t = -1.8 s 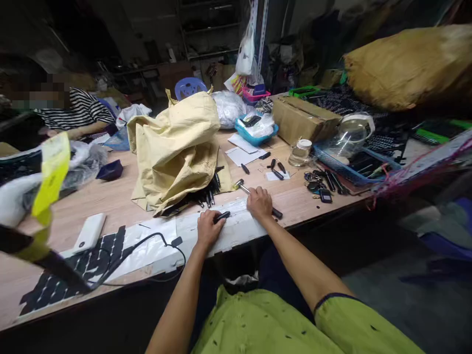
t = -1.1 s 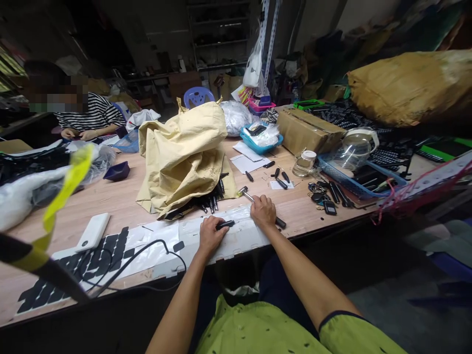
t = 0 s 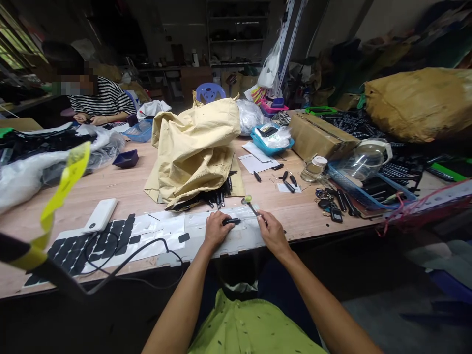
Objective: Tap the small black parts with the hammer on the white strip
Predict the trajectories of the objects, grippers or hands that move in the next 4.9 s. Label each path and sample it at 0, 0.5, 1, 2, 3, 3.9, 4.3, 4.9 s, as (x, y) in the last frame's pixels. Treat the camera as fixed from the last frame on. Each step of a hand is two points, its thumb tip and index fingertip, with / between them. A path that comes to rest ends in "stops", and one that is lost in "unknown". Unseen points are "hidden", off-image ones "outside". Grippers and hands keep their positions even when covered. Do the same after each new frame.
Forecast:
small hammer with yellow tip and black grip: (262, 219) (254, 232) (271, 212) (274, 212) (273, 211) (253, 241) (251, 242) (269, 215)
left hand: (231, 223)/(232, 220) (233, 223)/(234, 221) (232, 225)/(232, 223) (236, 233)/(235, 224) (227, 229)/(229, 224) stops
right hand: (259, 216)/(252, 210) (253, 230)/(242, 219) (265, 210)/(261, 204) (265, 205)/(264, 202) (264, 204)/(263, 201) (251, 238)/(241, 227) (250, 238)/(239, 227) (264, 212)/(259, 204)

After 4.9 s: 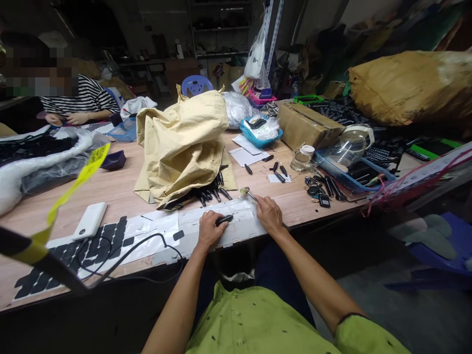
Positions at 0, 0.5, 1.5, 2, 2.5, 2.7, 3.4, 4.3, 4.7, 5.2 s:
small hammer with yellow tip and black grip: (263, 206) (266, 205) (264, 204) (267, 207) (244, 234) (243, 235) (262, 206) stops
small black plastic part: (224, 219) (244, 254) hidden hidden hidden hidden hidden hidden hidden hidden
small black plastic part: hidden hidden hidden hidden hidden hidden hidden hidden (196, 202) (217, 219)
left hand: (225, 222)/(225, 219) (240, 257)/(243, 251) (222, 214)/(223, 213) (221, 223)/(221, 220) (223, 222)/(223, 220) (223, 222)/(223, 221) (223, 223)/(223, 221) (209, 209)/(209, 206) (198, 205)/(196, 207) (217, 221)/(217, 218)
right hand: (258, 204)/(252, 197) (257, 200)/(255, 195) (255, 199)/(254, 196) (258, 199)/(255, 195) (241, 232)/(230, 223) (240, 231)/(230, 223) (256, 200)/(250, 194) (253, 199)/(250, 194) stops

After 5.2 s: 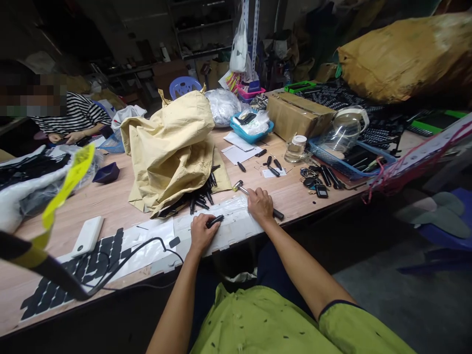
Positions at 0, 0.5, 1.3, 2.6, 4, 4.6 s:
small hammer with yellow tip and black grip: (260, 201) (247, 217) (246, 224) (258, 199) (251, 213) (243, 227)
small black plastic part: (215, 220) (218, 220) (219, 219) (234, 246) hidden hidden
left hand: (216, 222)/(216, 220) (218, 223)/(219, 219) (219, 222)/(220, 219) (238, 248)/(238, 240) (221, 221)/(221, 218) (222, 220)/(222, 218)
right hand: (249, 196)/(246, 192) (243, 214)/(235, 209) (243, 220)/(233, 213) (248, 194)/(246, 191) (244, 209)/(238, 205) (240, 224)/(230, 217)

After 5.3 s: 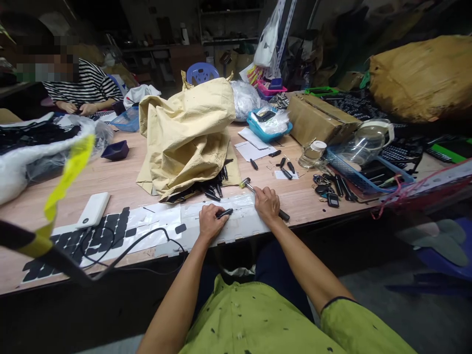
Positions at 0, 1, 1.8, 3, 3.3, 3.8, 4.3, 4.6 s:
small hammer with yellow tip and black grip: (265, 200) (263, 200) (264, 199) (249, 217) (266, 198) stops
small black plastic part: hidden (210, 196) (221, 212) (222, 212) (222, 211) hidden hidden hidden
left hand: (225, 215)/(225, 213) (209, 200)/(215, 194) (219, 216)/(220, 211) (220, 214)/(223, 210) (221, 214)/(223, 210) (241, 254)/(244, 249) (245, 246)/(244, 239) (219, 188)/(214, 189)
right hand: (257, 193)/(253, 188) (254, 194)/(251, 190) (255, 193)/(252, 190) (245, 212)/(237, 205) (258, 192)/(254, 186) stops

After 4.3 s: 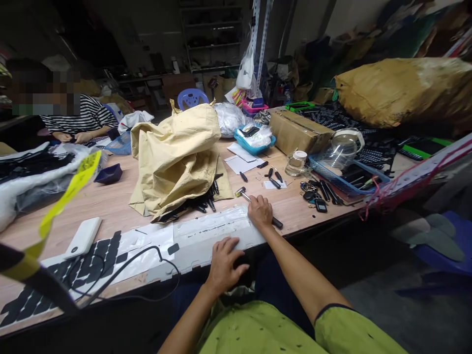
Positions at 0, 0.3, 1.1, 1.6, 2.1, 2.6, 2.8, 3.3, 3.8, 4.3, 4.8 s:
small hammer with yellow tip and black grip: (260, 208) (259, 209) (260, 207) (251, 224) (240, 236) (256, 210) (261, 209) (259, 209) (256, 210) (255, 208) (259, 212)
small black plastic part: hidden (209, 204) (213, 228) (216, 228) (216, 226) (217, 228) (218, 229) hidden hidden hidden hidden
left hand: (244, 262)/(242, 254) (213, 203)/(209, 205) (213, 231)/(214, 228) (217, 231)/(217, 228) (218, 230)/(218, 227) (219, 231)/(219, 228) (219, 230)/(219, 228) (245, 280)/(249, 269) (201, 205)/(198, 210) (211, 229)/(212, 226) (216, 231)/(215, 222)
right hand: (250, 202)/(249, 198) (250, 203)/(248, 199) (251, 202)/(249, 198) (245, 220)/(237, 214) (236, 235)/(226, 226) (249, 208)/(243, 201) (252, 203)/(247, 197) (249, 204)/(247, 198) (247, 204)/(245, 199) (247, 204)/(245, 199) (251, 206)/(245, 198)

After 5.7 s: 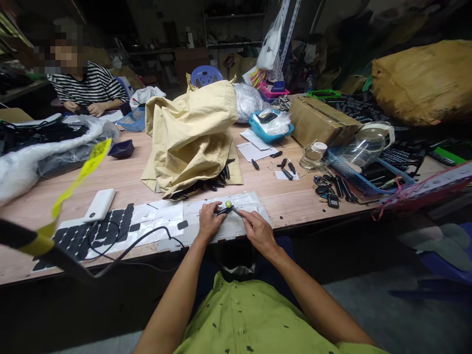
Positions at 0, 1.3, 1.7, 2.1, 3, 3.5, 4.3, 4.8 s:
small hammer with yellow tip and black grip: (247, 222) (265, 197) (263, 197) (265, 196) (248, 223) (249, 223) (261, 196) (262, 196)
small black plastic part: hidden hidden (205, 191) (221, 211) (225, 211) (225, 210) (223, 212) hidden
left hand: (222, 214)/(223, 204) (211, 192)/(208, 190) (208, 197)/(205, 200) (217, 218)/(218, 215) (223, 214)/(224, 210) (224, 213)/(226, 210) (221, 213)/(222, 211) (237, 251)/(238, 246)
right hand: (245, 219)/(236, 210) (256, 192)/(254, 187) (256, 191)/(253, 187) (256, 192)/(254, 186) (244, 221)/(234, 213) (246, 221)/(236, 213) (253, 191)/(250, 186) (254, 191)/(251, 186)

